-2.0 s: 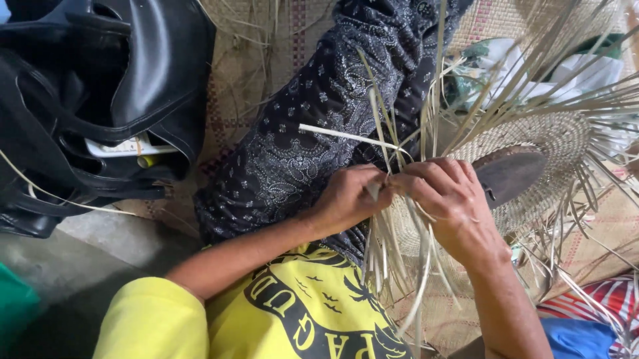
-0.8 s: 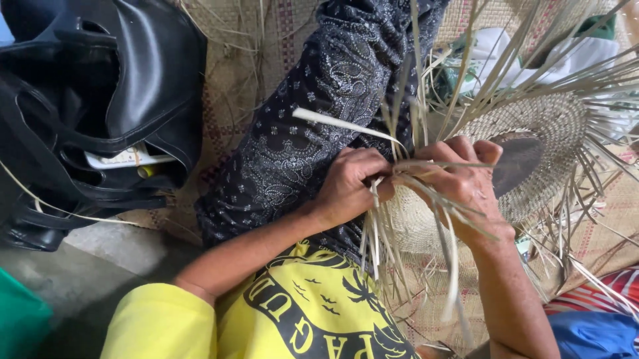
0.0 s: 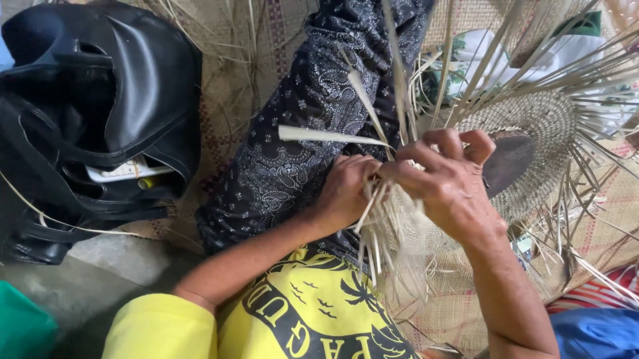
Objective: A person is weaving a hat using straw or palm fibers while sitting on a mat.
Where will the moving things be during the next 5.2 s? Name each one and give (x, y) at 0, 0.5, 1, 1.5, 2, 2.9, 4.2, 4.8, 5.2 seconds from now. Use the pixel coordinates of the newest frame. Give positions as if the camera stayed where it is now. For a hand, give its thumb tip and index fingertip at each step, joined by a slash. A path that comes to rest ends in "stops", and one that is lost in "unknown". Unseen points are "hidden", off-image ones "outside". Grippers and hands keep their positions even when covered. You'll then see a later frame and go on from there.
partly woven straw hat on wooden form: (484, 170) (486, 170) (489, 171) (490, 173) (490, 173) (490, 177) (498, 181) stops
left hand: (388, 185)/(383, 182) (394, 176)/(393, 171) (405, 189)/(397, 173) (404, 178)/(397, 182) (412, 179)/(407, 172) (413, 179)/(408, 176) (412, 177)/(410, 170) (421, 176)/(417, 163) (394, 122)/(400, 139)
right hand: (389, 171)/(394, 172) (423, 177)/(408, 182) (416, 176)/(404, 169) (424, 166)/(410, 163) (424, 170)/(415, 168) (423, 160)/(418, 160) (435, 155)/(437, 162) (427, 200)/(427, 186) (427, 272)/(424, 283)

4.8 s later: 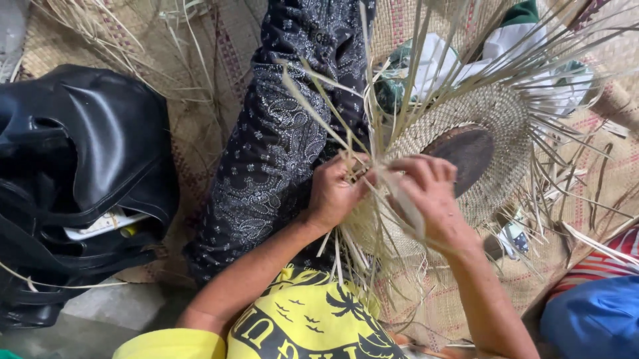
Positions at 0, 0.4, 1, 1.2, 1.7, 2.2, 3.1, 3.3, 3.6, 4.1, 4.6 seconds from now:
partly woven straw hat on wooden form: (445, 167) (434, 164) (435, 169) (434, 168) (439, 171) (454, 168) (423, 159) (426, 160) (429, 165) stops
left hand: (376, 176)/(369, 165) (329, 133)/(346, 147) (377, 168)/(368, 155) (374, 171)/(366, 157) (375, 174)/(367, 159) (360, 184)/(365, 171) (327, 198)/(330, 193) (330, 199)/(336, 194) (327, 198)/(336, 197) (327, 204)/(338, 198) (338, 202)/(338, 196)
right hand: (387, 198)/(381, 185) (400, 267)/(399, 278) (382, 185)/(384, 176) (377, 179)/(373, 171) (381, 182)/(373, 178) (301, 269)/(294, 260) (359, 196)/(346, 186) (341, 195)/(335, 194) (341, 197)/(338, 198) (338, 198)/(337, 197) (344, 187)/(335, 186)

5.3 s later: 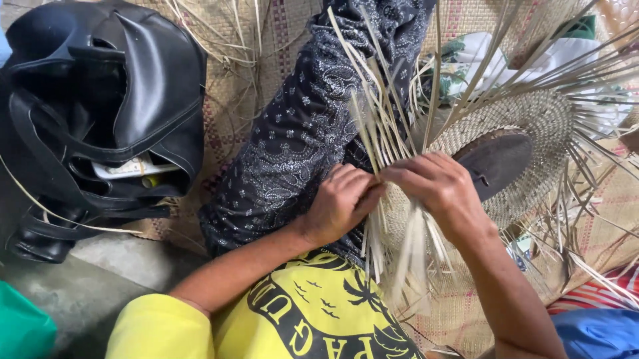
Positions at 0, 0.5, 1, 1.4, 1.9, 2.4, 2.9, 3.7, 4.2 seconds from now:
left hand: (381, 183)/(378, 184) (380, 177)/(380, 182) (392, 182)/(382, 186) (387, 183)/(385, 176) (388, 175)/(388, 172) (390, 178)/(393, 172) (394, 180)/(395, 175) (400, 176)/(403, 169) (407, 178)/(410, 172)
right hand: (391, 181)/(386, 179) (391, 191)/(386, 190) (395, 178)/(393, 170) (394, 168)/(392, 162) (406, 182)/(402, 183) (410, 177)/(402, 175) (420, 168)/(412, 160) (424, 175)/(415, 170) (434, 163)/(425, 170)

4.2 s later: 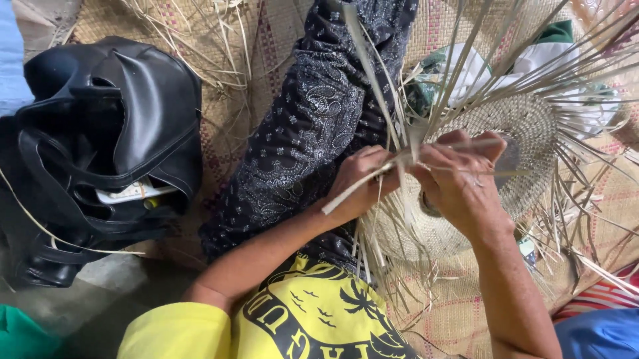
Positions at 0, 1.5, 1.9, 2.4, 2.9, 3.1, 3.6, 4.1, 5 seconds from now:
partly woven straw hat on wooden form: (467, 174) (471, 177) (476, 174) (472, 173) (456, 161) stops
left hand: (396, 177)/(398, 171) (415, 163)/(411, 165) (412, 160)/(405, 166) (411, 151)/(404, 156) (280, 83)/(275, 64) (304, 165)/(296, 165) (356, 151)/(356, 154) (39, 73)/(33, 54) (337, 190)/(332, 173)
right hand: (419, 161)/(411, 167) (420, 160)/(425, 155) (420, 155)/(421, 155) (404, 205)/(383, 200) (501, 277)/(484, 271) (492, 191)/(491, 191) (447, 175)/(444, 170) (481, 151)/(479, 147) (425, 199)/(405, 181)

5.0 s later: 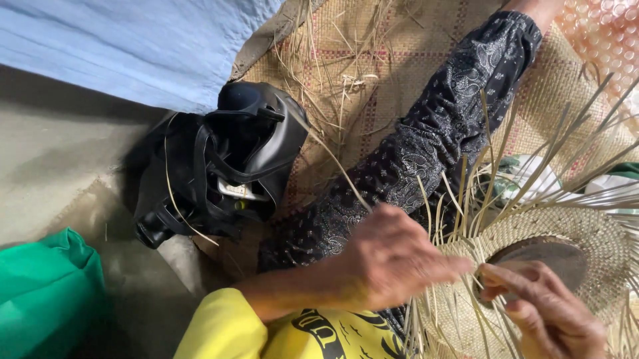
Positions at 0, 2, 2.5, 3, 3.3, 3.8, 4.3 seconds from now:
single long straw strip: (359, 194) (492, 327) (514, 284) (501, 256) (495, 248) (514, 261) (528, 261)
left hand: (454, 261)/(463, 247) (471, 352)/(475, 351) (363, 261)/(367, 264) (395, 253)/(396, 252) (389, 247)/(394, 243) (415, 250)/(421, 242) (434, 253)/(438, 249)
right hand: (518, 302)/(499, 281) (511, 352)/(488, 337) unknown

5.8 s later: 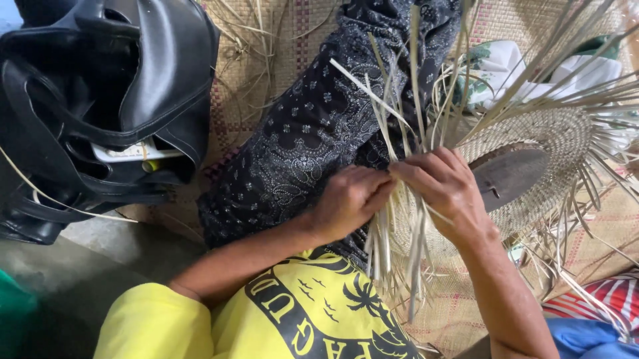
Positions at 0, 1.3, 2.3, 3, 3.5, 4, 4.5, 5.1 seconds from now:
partly woven straw hat on wooden form: (491, 179) (493, 179) (500, 183) (501, 184) (503, 185) (506, 188) (507, 190) (505, 194)
left hand: (393, 187)/(393, 184) (400, 182)/(400, 176) (414, 184)/(414, 181) (421, 181)/(418, 181) (427, 182)/(418, 181) (436, 173)/(435, 178) (440, 181)/(441, 177) (445, 190)/(453, 173)
right hand: (398, 174)/(394, 170) (411, 176)/(410, 172) (427, 176)/(425, 174) (437, 170)/(430, 167) (457, 176)/(443, 165) (456, 182)/(442, 179) (451, 172)/(449, 171) (458, 177)/(461, 165)

